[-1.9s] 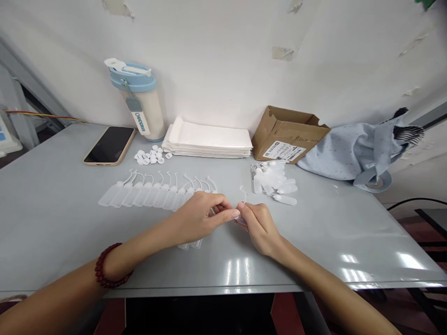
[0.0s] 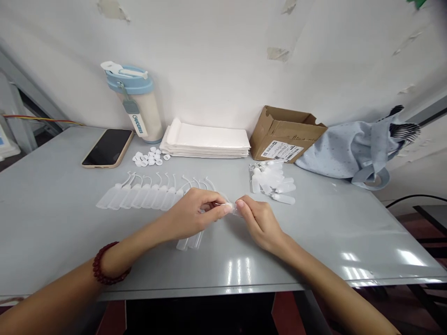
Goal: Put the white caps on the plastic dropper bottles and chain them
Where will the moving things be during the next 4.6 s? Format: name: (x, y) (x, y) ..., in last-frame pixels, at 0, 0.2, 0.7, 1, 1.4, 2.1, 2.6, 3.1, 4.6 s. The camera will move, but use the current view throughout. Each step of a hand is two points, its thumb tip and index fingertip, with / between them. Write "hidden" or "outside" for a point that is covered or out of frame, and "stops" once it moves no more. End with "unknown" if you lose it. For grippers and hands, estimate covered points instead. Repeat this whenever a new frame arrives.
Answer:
translucent plastic dropper bottle: (237, 211) (239, 213) (239, 211) (239, 212) (239, 213) (277, 174) hidden hidden hidden
translucent plastic dropper bottle: (196, 239) (196, 239) (196, 239) (196, 239) (196, 239) (196, 239) (196, 239) (196, 239) (230, 197)
left hand: (231, 208)/(229, 218) (230, 212)/(229, 221) (229, 213)/(230, 213) (233, 212)/(223, 226) (230, 212)/(225, 221) (165, 152)/(166, 153) (162, 157)/(161, 152) (172, 160)/(165, 161) (217, 185)/(219, 180)
right hand: (238, 202)/(244, 218) (239, 196)/(248, 220) (237, 196)/(245, 217) (242, 200)/(249, 218) (238, 198)/(246, 218) (270, 170)/(272, 164) (263, 180)/(258, 173) (231, 209)/(223, 205) (223, 213)/(237, 188)

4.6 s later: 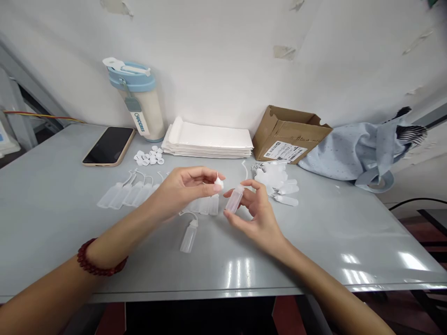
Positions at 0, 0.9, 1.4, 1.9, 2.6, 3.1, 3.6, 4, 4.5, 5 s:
translucent plastic dropper bottle: (235, 199) (233, 203) (233, 208) (235, 214) (232, 213) (236, 215) (240, 212) (237, 217) (239, 216) (241, 226)
small white cap: (219, 183) (227, 193) (224, 195) (227, 202) (224, 203) (226, 206) (229, 206) (227, 211) (229, 210) (232, 221)
left hand: (220, 186)/(223, 181) (231, 197)/(228, 192) (226, 198)/(227, 192) (226, 203)/(231, 200) (226, 201)/(224, 202) (227, 208)/(226, 206) (229, 205)/(230, 204) (229, 208)/(225, 217) (232, 215)/(219, 227) (233, 225)/(219, 235)
right hand: (226, 214)/(240, 189) (229, 209)/(233, 192) (230, 212)/(242, 198) (234, 210)/(235, 201) (230, 209)/(236, 200) (234, 204)/(235, 201) (235, 196)/(238, 206) (221, 218)/(229, 221) (235, 204)/(242, 226) (232, 206)/(245, 233)

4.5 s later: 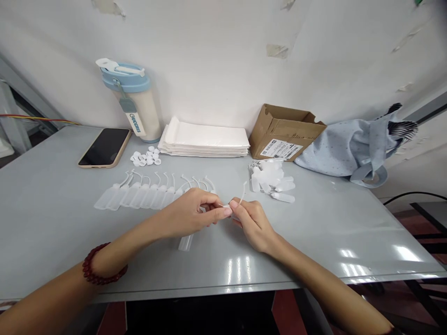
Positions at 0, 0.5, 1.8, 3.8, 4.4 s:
translucent plastic dropper bottle: (235, 213) (238, 223) (239, 222) hidden hidden
small white cap: (226, 208) (229, 219) (231, 218) hidden hidden
left hand: (229, 213)/(217, 225) (230, 223)/(217, 233) (231, 220)/(227, 229) unknown
right hand: (231, 202)/(239, 223) (229, 204)/(242, 230) (229, 201)/(238, 228) (296, 168)/(291, 162) (212, 222)/(214, 190)

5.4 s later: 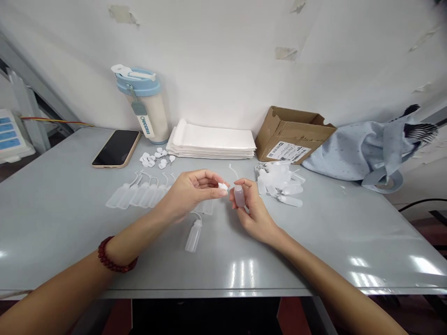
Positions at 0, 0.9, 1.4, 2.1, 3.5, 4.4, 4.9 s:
translucent plastic dropper bottle: (239, 195) (239, 201) (239, 205) (236, 204) (237, 205) (238, 213) (238, 216)
small white cap: (223, 187) (230, 195) (234, 202) (234, 200) (234, 199) (233, 209) (236, 213)
left hand: (227, 192)/(225, 186) (233, 198)/(229, 196) (232, 203)/(236, 206) (235, 199)/(226, 212) (234, 205)/(226, 217) (233, 213)/(232, 216) (235, 215)/(227, 223)
right hand: (241, 211)/(235, 185) (242, 203)/(228, 193) (241, 212)/(230, 201) (238, 212)/(229, 200) (243, 210)/(231, 200) (240, 219)/(230, 208) (238, 222)/(230, 211)

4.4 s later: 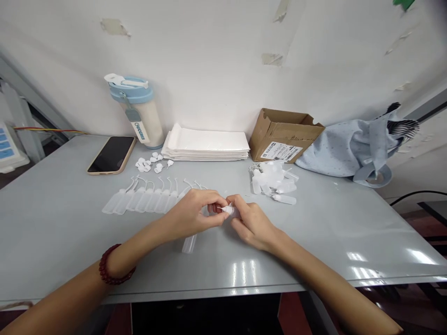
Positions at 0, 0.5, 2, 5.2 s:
small white cap: (228, 209) (231, 213) (231, 213) (187, 170)
left hand: (227, 213)/(227, 216) (230, 215)/(223, 223) (231, 216)/(229, 219) (190, 172)/(188, 172)
right hand: (235, 219)/(225, 209) (234, 222)/(226, 212) (233, 222)/(224, 212) (167, 271)/(179, 250)

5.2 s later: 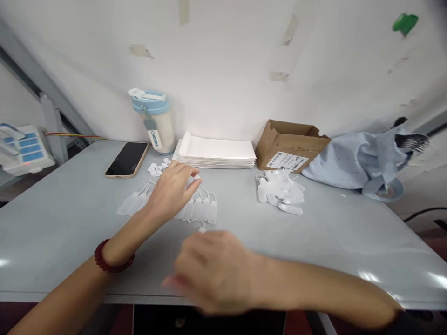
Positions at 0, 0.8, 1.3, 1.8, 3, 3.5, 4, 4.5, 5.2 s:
small white cap: (197, 177) (198, 178) (205, 181) (220, 200) (226, 210) (228, 203) (226, 206) (227, 206) (228, 211)
translucent plastic dropper bottle: hidden (199, 247) (228, 218) (240, 209) (242, 207) (238, 207) (238, 209) (237, 211) (235, 214)
left hand: (199, 179)/(198, 179) (199, 179)/(199, 177) (211, 185)/(205, 180) (226, 208)/(227, 200) (231, 215)/(237, 211) (231, 205)/(229, 201) (229, 207)/(225, 210) (229, 210)/(230, 207) (232, 214)/(235, 215)
right hand: (176, 274)/(187, 255) (188, 267)/(198, 232) (224, 232)/(219, 205) (233, 213)/(233, 197) (234, 210)/(235, 199) (237, 209)/(231, 201) (237, 211)/(225, 210) (229, 215)/(231, 209) (234, 211)/(227, 214)

